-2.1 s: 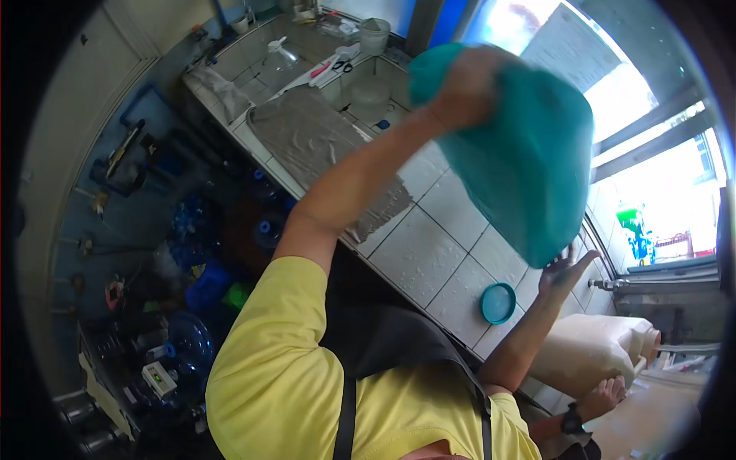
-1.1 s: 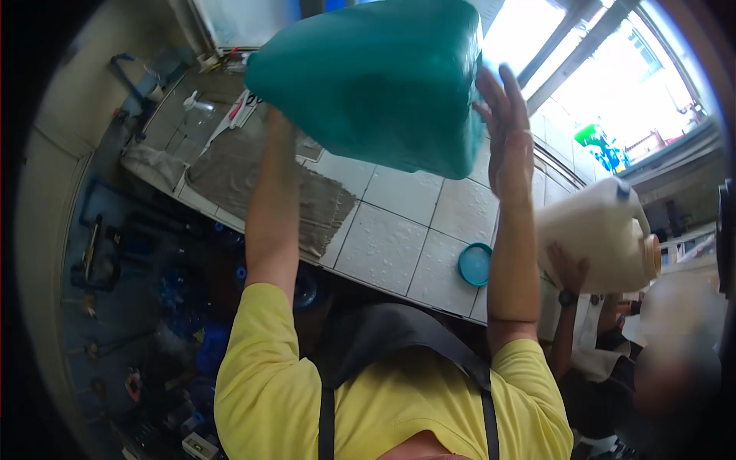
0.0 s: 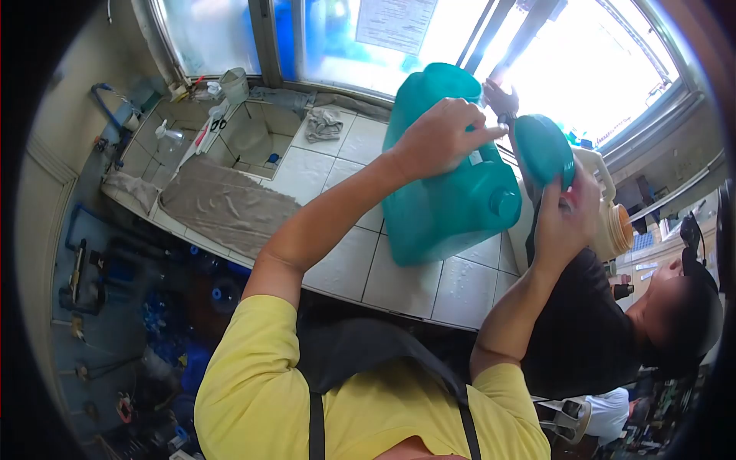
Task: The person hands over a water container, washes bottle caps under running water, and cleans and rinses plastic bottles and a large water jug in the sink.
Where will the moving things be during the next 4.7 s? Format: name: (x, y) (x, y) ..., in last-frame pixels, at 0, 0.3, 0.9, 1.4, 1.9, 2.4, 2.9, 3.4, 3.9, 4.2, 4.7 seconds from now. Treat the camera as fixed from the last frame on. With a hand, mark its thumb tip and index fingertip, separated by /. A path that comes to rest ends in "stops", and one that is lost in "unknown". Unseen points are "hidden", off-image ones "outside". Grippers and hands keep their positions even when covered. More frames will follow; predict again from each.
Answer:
round teal lid: (543, 151) (492, 73) (463, 72) hidden hidden hidden hidden hidden hidden hidden hidden
left hand: (474, 144)/(499, 132) (408, 170)/(419, 144) (244, 302)/(235, 292) (210, 365)/(201, 360) (176, 374)/(169, 370) (159, 349)/(155, 346) (129, 301)/(126, 296) (116, 236)/(114, 228) (119, 189)/(115, 177) (124, 190)/(120, 176) unknown
right hand: (558, 176)/(573, 158) (518, 91)/(519, 71) (490, 83)/(485, 66) (239, 258)/(239, 219) stops

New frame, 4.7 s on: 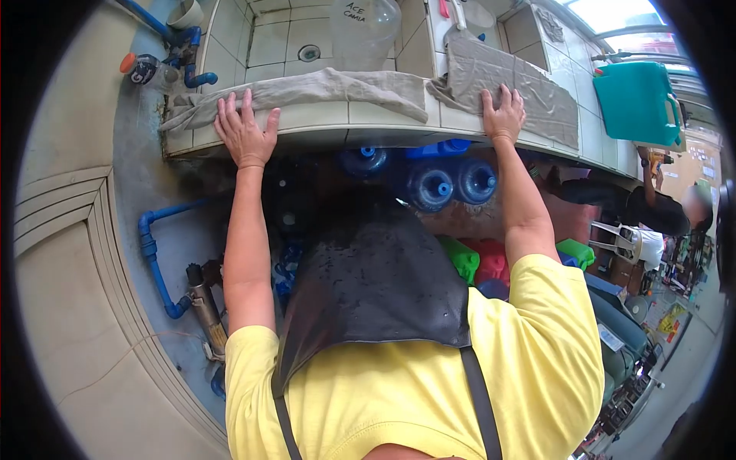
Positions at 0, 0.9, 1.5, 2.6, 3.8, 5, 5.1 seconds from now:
clear plastic bottle with white handle: (365, 31) (365, 31) (365, 31) (365, 31) (365, 31) (269, 24) (267, 15)
right hand: (484, 93)/(504, 85) (483, 91)/(505, 83) (482, 90)/(504, 83) (484, 93)/(504, 86) (401, 99)/(387, 74) outside outside

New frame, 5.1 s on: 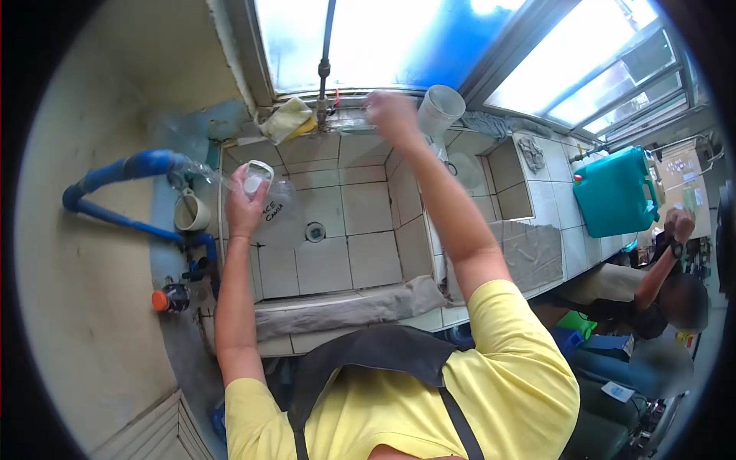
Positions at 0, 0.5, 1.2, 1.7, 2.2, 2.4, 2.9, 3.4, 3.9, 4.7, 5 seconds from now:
clear plastic bottle with white handle: (271, 207) (275, 212) (270, 224) (275, 216) (270, 224) (272, 221) (272, 220) (282, 216) (293, 204) (310, 212) (275, 210)
small white bottle cap: (252, 184) (259, 192) hidden hidden hidden hidden (255, 195) (255, 198) (238, 208) (252, 187) (246, 195)
small gray-green scouring pad: hidden hidden (232, 187) (243, 179) (244, 177) (244, 176) (266, 160) (302, 167) (338, 184) (354, 196) hidden
left hand: (264, 182)/(248, 166) (276, 191)/(250, 177) (264, 205)/(241, 191) (275, 207)/(248, 185) (271, 210)/(247, 194) (273, 207)/(248, 190) (275, 208)/(247, 188) (280, 195)/(265, 185) (242, 196)/(237, 190) (268, 196)/(267, 174) (260, 196)/(248, 183)
right hand: (372, 107)/(368, 106) (430, 100)/(437, 99) (238, 208)/(229, 193) (233, 188)/(247, 177) (237, 214)/(236, 199) (237, 191)/(245, 180) (254, 153)/(263, 157) (307, 154)/(305, 161) (324, 191)/(335, 177) (345, 190)/(360, 197) (433, 77)/(452, 88)

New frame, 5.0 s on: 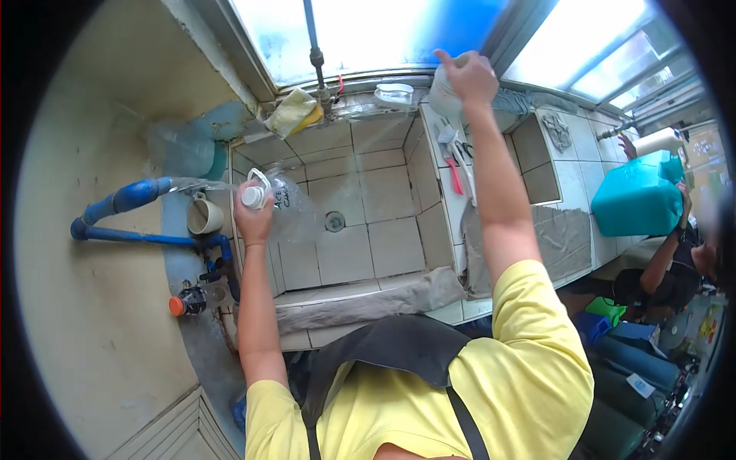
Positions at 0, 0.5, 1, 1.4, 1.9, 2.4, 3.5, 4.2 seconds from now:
small white bottle cap: (252, 197) (274, 180) (272, 178) (272, 187) (270, 185) (249, 184) hidden (230, 177)
white scrubbing cloth: (393, 94) (393, 94) (393, 94) (393, 94) (393, 94) (394, 92) (236, 191) (247, 161)
left hand: (269, 194)/(255, 183) (270, 184)/(268, 163) (274, 182)/(268, 167) (264, 170)/(253, 188) (267, 189)/(265, 175) (252, 182)/(251, 181) (227, 170)/(233, 160) (220, 173)/(225, 161)
right hand: (439, 54)/(462, 64) (285, 208)/(284, 159) (271, 210)/(270, 169) (272, 220)/(270, 174) (276, 218)/(272, 166) (390, 94)/(389, 77) (265, 183)/(239, 166) (265, 175)/(240, 155)

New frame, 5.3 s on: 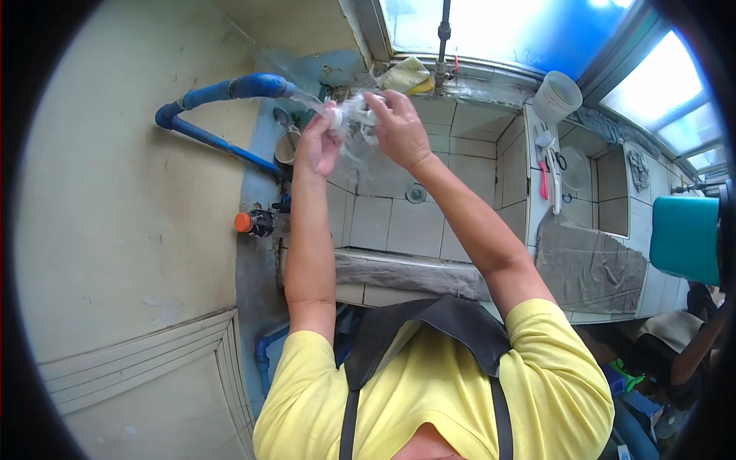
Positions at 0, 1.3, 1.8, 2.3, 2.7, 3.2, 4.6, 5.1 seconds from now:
small white bottle cap: (333, 117) (334, 117) (339, 117) hidden hidden hidden hidden (351, 134)
white scrubbing cloth: (359, 110) (364, 113) (364, 114) (339, 138) (354, 127) (351, 128) (358, 118) (564, 81)
left hand: (326, 107)/(332, 104) (323, 112)/(330, 108) (333, 106)/(338, 103) (330, 115)/(337, 112) (330, 114)/(338, 110) (326, 112)/(335, 109) (330, 109)/(336, 103) (341, 130)/(342, 120)
right hand: (383, 123)/(367, 95) (375, 130)/(363, 103) (376, 133)/(358, 108) (368, 140)/(351, 117) (364, 145)/(348, 132) (370, 139)/(354, 119) (369, 137)/(354, 114) (560, 78)/(574, 76)

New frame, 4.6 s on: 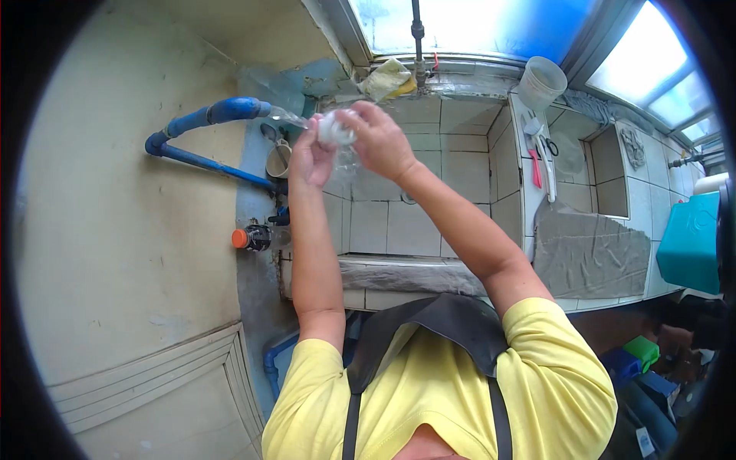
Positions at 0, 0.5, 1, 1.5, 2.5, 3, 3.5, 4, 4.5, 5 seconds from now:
small white bottle cap: hidden (336, 143) (338, 138) (335, 123) (326, 126) (321, 128) (320, 128) (320, 128) (322, 131) (323, 134)
white scrubbing cloth: (336, 128) (545, 66) (537, 77) (400, 68) (332, 132) (349, 112) (327, 139) (348, 111) (330, 144) (346, 124)
left hand: (312, 120)/(318, 113) (325, 140)/(326, 129) (334, 137)/(334, 128) (326, 122)/(329, 115) (318, 125)/(327, 116) (309, 124)/(313, 116) (315, 125)/(323, 113) (309, 128)/(316, 119) (316, 124)/(322, 118) (317, 127)/(319, 121)
right hand: (352, 144)/(334, 124) (541, 62)/(556, 59) (543, 82)/(542, 71) (406, 86)/(408, 46) (355, 139)/(335, 119) (361, 130)/(348, 104) (354, 139)/(334, 121) (369, 125)/(357, 99) (354, 148)/(329, 132) (362, 139)/(341, 121)

